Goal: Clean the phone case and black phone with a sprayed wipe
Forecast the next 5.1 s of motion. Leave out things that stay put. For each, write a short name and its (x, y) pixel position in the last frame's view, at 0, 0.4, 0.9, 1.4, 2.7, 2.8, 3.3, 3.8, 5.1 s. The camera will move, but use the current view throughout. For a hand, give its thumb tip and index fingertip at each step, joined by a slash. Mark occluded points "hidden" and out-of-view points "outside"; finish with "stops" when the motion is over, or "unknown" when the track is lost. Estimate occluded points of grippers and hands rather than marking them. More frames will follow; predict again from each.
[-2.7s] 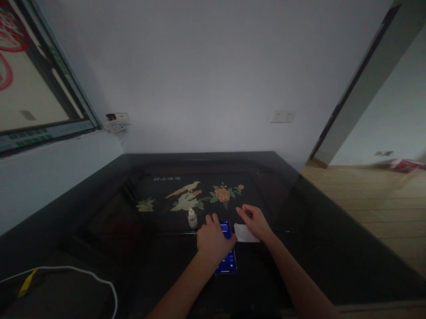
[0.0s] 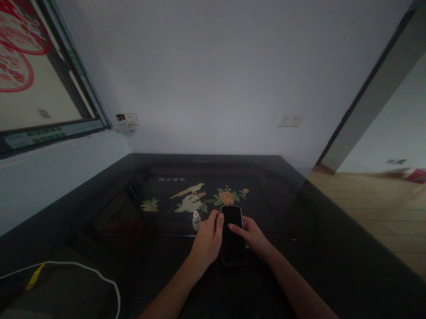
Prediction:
clear patterned phone case: hidden hidden hidden hidden hidden hidden hidden (225, 237) (211, 231)
left hand: (222, 215)/(225, 221) (217, 217)/(221, 227) (215, 219)/(218, 209) (213, 217)/(219, 216) (213, 216)/(218, 222) (213, 216)/(218, 221) (212, 214)/(218, 222) (220, 218)/(219, 225) (223, 228)/(221, 232)
right hand: (229, 226)/(226, 222) (227, 229)/(226, 229) (229, 228)/(228, 231) (228, 229)/(224, 229) (231, 224)/(226, 228) (231, 224)/(225, 226) (229, 221)/(225, 229) (233, 220)/(235, 212) (231, 235)/(227, 219)

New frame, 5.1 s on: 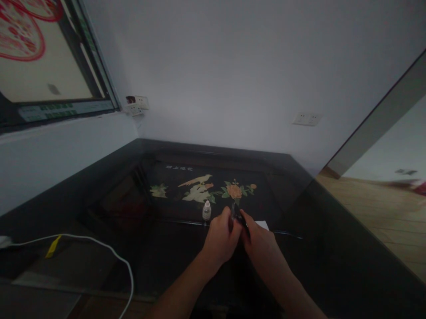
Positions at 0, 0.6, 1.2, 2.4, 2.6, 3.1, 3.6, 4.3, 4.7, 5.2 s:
black smartphone: (242, 223) (246, 223) (258, 224) (258, 236) (259, 236) (260, 240) (261, 245) (260, 250) (257, 250) (255, 250)
clear patterned phone case: (232, 222) (237, 222) (243, 239) (229, 246) (229, 247) (225, 240) stops
left hand: (236, 220)/(234, 224) (242, 221)/(242, 204) (236, 213)/(237, 204) (236, 226)/(234, 218) (234, 224)/(232, 216) (259, 249)/(250, 208) (270, 292)/(261, 209) (269, 292)/(270, 223) (263, 280)/(263, 221) (264, 279)/(260, 220)
right hand: (243, 227)/(239, 212) (251, 231)/(241, 214) (263, 218)/(259, 216) (259, 211)/(253, 214) (261, 210)/(255, 214) unknown

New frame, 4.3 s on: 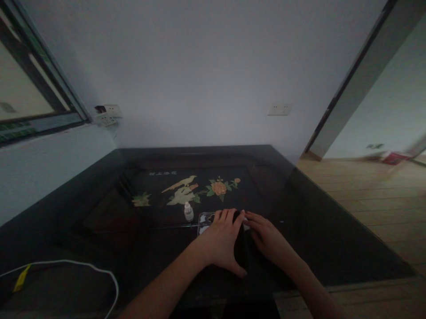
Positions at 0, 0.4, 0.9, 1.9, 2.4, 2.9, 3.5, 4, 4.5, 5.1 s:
black smartphone: (240, 241) (239, 241) (237, 242) (229, 243) (229, 243) (229, 243) (229, 243) (229, 243) (229, 243) hidden
left hand: (248, 278)/(247, 213) (244, 268)/(243, 212) (245, 267)/(241, 212) (236, 233)/(236, 215) (194, 212)/(189, 200) (192, 214)/(188, 209) stops
right hand: (255, 230)/(241, 219) (255, 233)/(245, 224) (256, 233)/(245, 224) (258, 232)/(246, 222) (255, 229)/(248, 221) (233, 218)/(231, 213) (187, 208)/(188, 206) (190, 209)/(185, 202) (189, 210)/(186, 200) (187, 212)/(188, 199)

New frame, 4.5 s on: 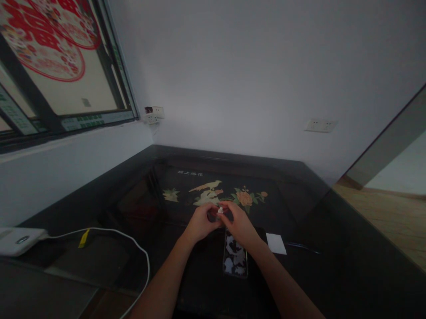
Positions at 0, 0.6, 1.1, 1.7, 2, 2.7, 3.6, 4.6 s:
white spray nozzle cap: (220, 211) (221, 212) (221, 213) (221, 213) (221, 213) (221, 213) (221, 210) (267, 200)
right hand: (221, 215)/(219, 204) (219, 216)/(221, 204) (218, 216)/(222, 207) (219, 217)/(220, 207) (221, 218)/(220, 206) (218, 219)/(221, 204) (220, 215)/(221, 202) (268, 201)/(266, 197)

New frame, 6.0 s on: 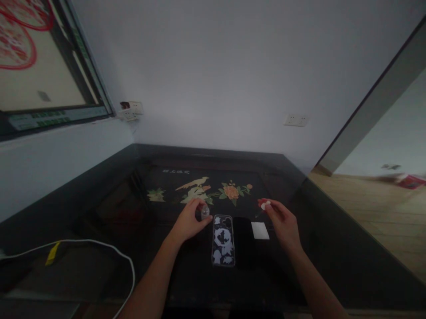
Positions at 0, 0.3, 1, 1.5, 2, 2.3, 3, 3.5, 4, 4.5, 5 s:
white spray nozzle cap: (266, 206) (231, 191) (204, 203) stops
right hand: (265, 205)/(262, 201) (229, 191)/(228, 190) (204, 205)/(202, 202) (201, 208)/(203, 205) (209, 206)/(206, 194) (207, 209)/(200, 203) (207, 209)/(201, 201) (208, 208)/(203, 197) stops

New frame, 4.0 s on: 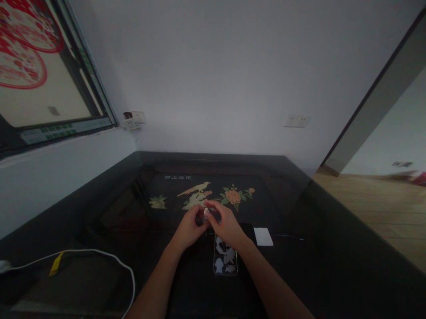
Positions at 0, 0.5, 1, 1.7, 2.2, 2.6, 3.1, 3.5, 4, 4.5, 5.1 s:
white folded wipe: (264, 237) (264, 237) (264, 237) (264, 237) (264, 237) (264, 237) (264, 237) (264, 236) (264, 236) (268, 224) (249, 219)
left hand: (208, 221)/(207, 214) (207, 221)/(207, 215) (207, 220)/(207, 215) (209, 221)/(208, 214) (208, 221)/(208, 214) (212, 222)/(205, 209) (251, 274)/(245, 236) (258, 300)/(260, 227) (256, 285)/(261, 227) (257, 288)/(260, 228) (224, 242)/(223, 240)
right hand: (208, 213)/(204, 202) (206, 215)/(204, 203) (206, 215)/(205, 203) (209, 213)/(202, 207) (205, 214)/(203, 206) (234, 208)/(230, 205) (271, 228)/(267, 225) (265, 232)/(265, 225) (267, 232)/(266, 233) (275, 223)/(277, 223) (254, 219)/(254, 214)

